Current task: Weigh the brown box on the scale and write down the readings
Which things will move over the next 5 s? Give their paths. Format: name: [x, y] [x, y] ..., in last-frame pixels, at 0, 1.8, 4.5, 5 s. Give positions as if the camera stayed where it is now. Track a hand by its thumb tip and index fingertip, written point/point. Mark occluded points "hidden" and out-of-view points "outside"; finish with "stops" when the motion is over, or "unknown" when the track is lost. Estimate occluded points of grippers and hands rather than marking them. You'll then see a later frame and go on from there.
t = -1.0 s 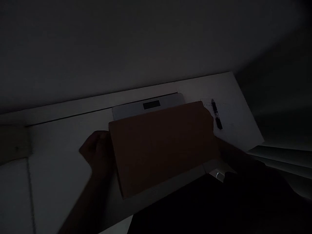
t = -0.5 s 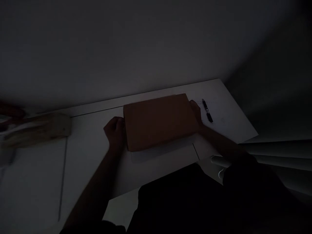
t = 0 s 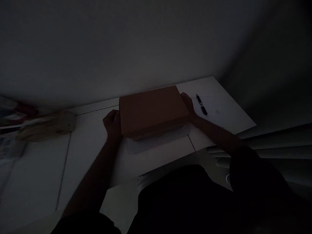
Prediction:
brown cardboard box: [154, 113] [154, 113] [109, 130] [109, 130]
left hand: [119, 114]/[121, 117] [125, 129]/[120, 112] unknown
right hand: [181, 93]/[182, 102] [186, 113]/[177, 97] [117, 136]/[117, 130] [198, 102]/[198, 99]

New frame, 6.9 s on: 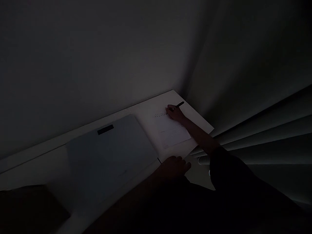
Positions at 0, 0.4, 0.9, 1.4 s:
right hand: [165, 108]/[170, 113] [166, 108]/[170, 112] [166, 108]/[170, 111] [171, 102]/[172, 102]

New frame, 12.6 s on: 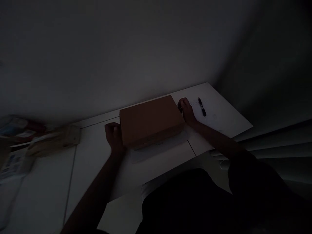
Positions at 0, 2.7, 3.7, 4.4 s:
black pen: [202, 107] [202, 107] [198, 101] [214, 95]
right hand: [181, 100]/[179, 106] [139, 143]/[138, 142] [201, 97]/[197, 98] [199, 97]/[203, 101]

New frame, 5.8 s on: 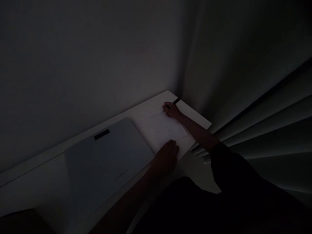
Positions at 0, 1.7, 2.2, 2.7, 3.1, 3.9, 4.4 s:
brown cardboard box: [22, 223] [22, 223] [30, 233] [48, 217] [37, 214] [114, 136] [114, 138]
black pen: [173, 103] [165, 119] stops
right hand: [162, 105]/[166, 109] [127, 137]/[124, 138] outside outside outside [125, 142]/[124, 128] [128, 141]/[125, 129]

